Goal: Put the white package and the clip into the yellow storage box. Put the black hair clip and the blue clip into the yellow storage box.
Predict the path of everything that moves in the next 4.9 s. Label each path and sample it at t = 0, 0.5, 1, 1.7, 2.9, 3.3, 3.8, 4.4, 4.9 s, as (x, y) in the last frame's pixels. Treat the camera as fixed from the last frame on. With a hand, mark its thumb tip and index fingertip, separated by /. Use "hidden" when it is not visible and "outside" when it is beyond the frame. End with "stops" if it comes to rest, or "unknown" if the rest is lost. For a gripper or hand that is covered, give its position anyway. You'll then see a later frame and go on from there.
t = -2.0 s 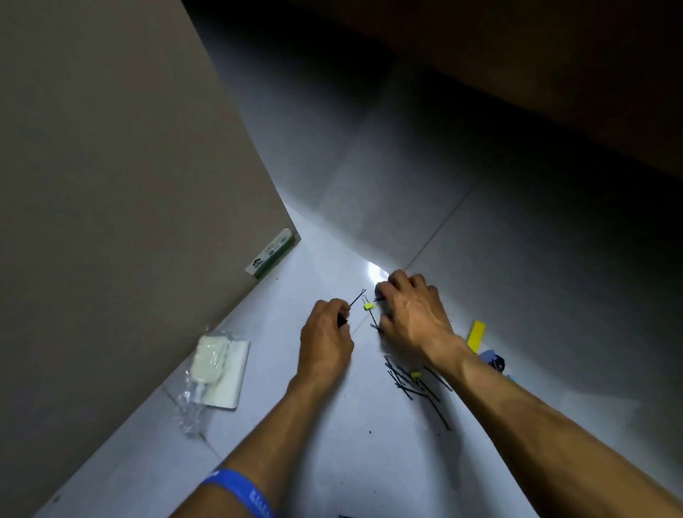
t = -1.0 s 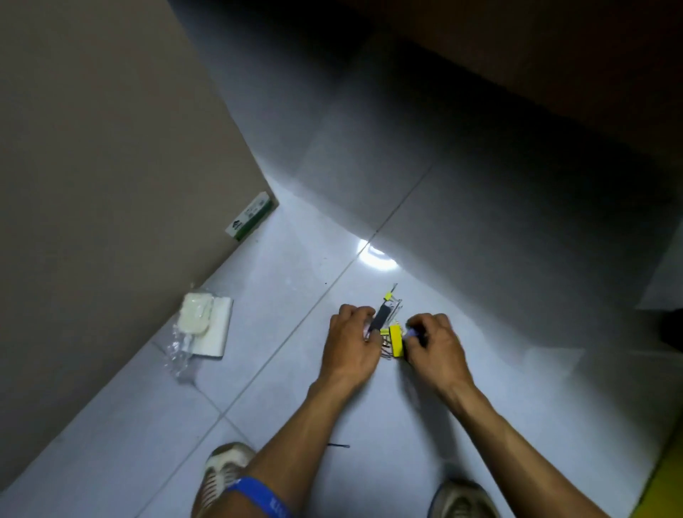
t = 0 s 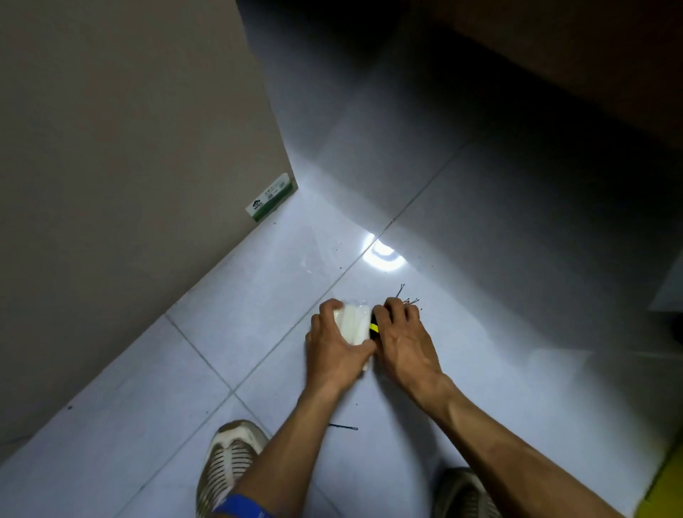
white package with clear plastic wrap: (353, 324) (359, 325) (673, 378) outside hidden hidden hidden hidden hidden
large yellow clip: (375, 328) (386, 320) outside hidden hidden hidden hidden hidden hidden
black rectangular clip: (375, 320) (390, 331) outside hidden hidden hidden hidden hidden hidden
bunch of black hairpins: (411, 303) (403, 319) (395, 336) (395, 336) (391, 351) (387, 343) (381, 332) (408, 368) (392, 349)
blue binder clip: (382, 371) (382, 371) (382, 371) (382, 371) (381, 336) (376, 342) (371, 352) (398, 373) (390, 358)
left hand: (372, 344)/(345, 307) (367, 333)/(364, 300) outside outside (370, 339)/(371, 326) (371, 345)/(377, 335) (353, 327)/(363, 328) (357, 343)/(375, 341) (342, 353)/(357, 363)
right hand: (382, 331)/(379, 311) (374, 330)/(372, 323) outside outside (389, 339)/(387, 323) (393, 347)/(387, 339) (388, 343)/(389, 347) (430, 361)/(419, 345) (415, 371)/(405, 362)

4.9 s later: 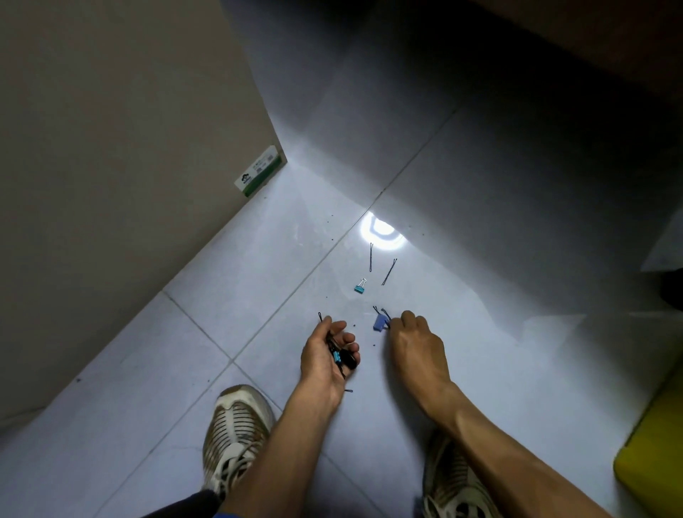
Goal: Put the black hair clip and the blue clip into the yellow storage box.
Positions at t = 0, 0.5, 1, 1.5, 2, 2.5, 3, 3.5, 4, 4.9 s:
bunch of black hairpins: (384, 315) (381, 312) (347, 340) (348, 323) (346, 337) (363, 340) (348, 337) (344, 335) (308, 346) (301, 349)
blue binder clip: (381, 323) (388, 308) (335, 320) (338, 304) (334, 313) (353, 316) (336, 313) (332, 313) (293, 326) (284, 329)
black hairpin: (348, 391) (348, 391) (348, 391) (348, 391) (348, 391) (348, 391) (348, 391) (348, 391) (348, 391) (358, 369)
left hand: (334, 320)/(349, 328) (353, 320)/(369, 327) (328, 306)/(346, 309) (328, 289)/(354, 294) (323, 299)/(349, 306) (344, 300)/(369, 312) (330, 296)/(353, 305) (323, 298)/(347, 307) (282, 311)/(308, 318) (275, 314)/(299, 321)
right hand: (406, 335)/(397, 327) (396, 320)/(390, 326) (372, 265)/(381, 272) (356, 296)/(361, 306) (403, 321)/(397, 317) (392, 326)/(386, 323) (379, 319)/(384, 326) (396, 341)/(401, 347) (360, 381)/(368, 386) (364, 384)/(374, 387)

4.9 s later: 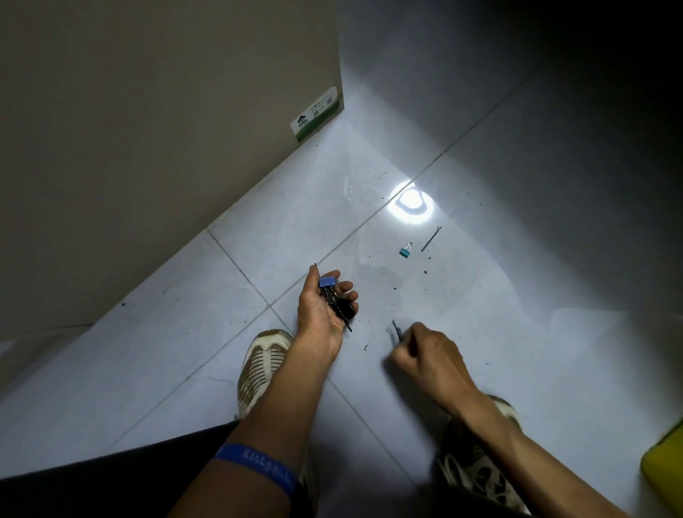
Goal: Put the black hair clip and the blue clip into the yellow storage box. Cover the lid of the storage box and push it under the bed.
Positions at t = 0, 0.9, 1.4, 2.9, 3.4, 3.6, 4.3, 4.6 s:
bunch of black hairpins: (339, 304) (367, 285) (356, 281) outside outside hidden hidden hidden
blue binder clip: (328, 282) (366, 260) (354, 258) outside hidden hidden hidden hidden
yellow storage box: (665, 465) (665, 465) (665, 465) (665, 465) outside outside outside outside
left hand: (320, 266)/(343, 276) (364, 246)/(382, 252) (350, 244)/(368, 249) outside outside outside outside outside
right hand: (401, 347)/(410, 351) (445, 247)/(438, 244) (416, 252)/(412, 253) outside outside unknown

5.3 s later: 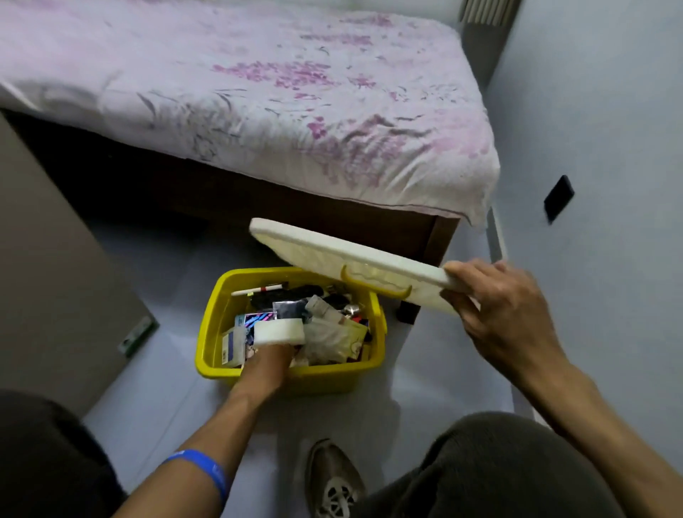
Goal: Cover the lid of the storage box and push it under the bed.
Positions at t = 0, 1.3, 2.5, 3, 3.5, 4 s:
yellow storage box: (291, 329) hidden hidden (300, 399) (315, 356) (337, 303)
white ribbed lid with yellow handle: (363, 269) (289, 321) (289, 319) (289, 319) (316, 278) (330, 257)
left hand: (293, 363)/(292, 348) (206, 340)/(194, 331) (288, 341)/(285, 318) (210, 367)/(207, 370) (240, 294)/(242, 295) (277, 241)/(283, 249)
right hand: (446, 292)/(444, 270) (305, 325)/(303, 300) (361, 329)/(371, 322) (371, 352)/(369, 352) (383, 318)/(379, 320) (393, 264)/(389, 265)

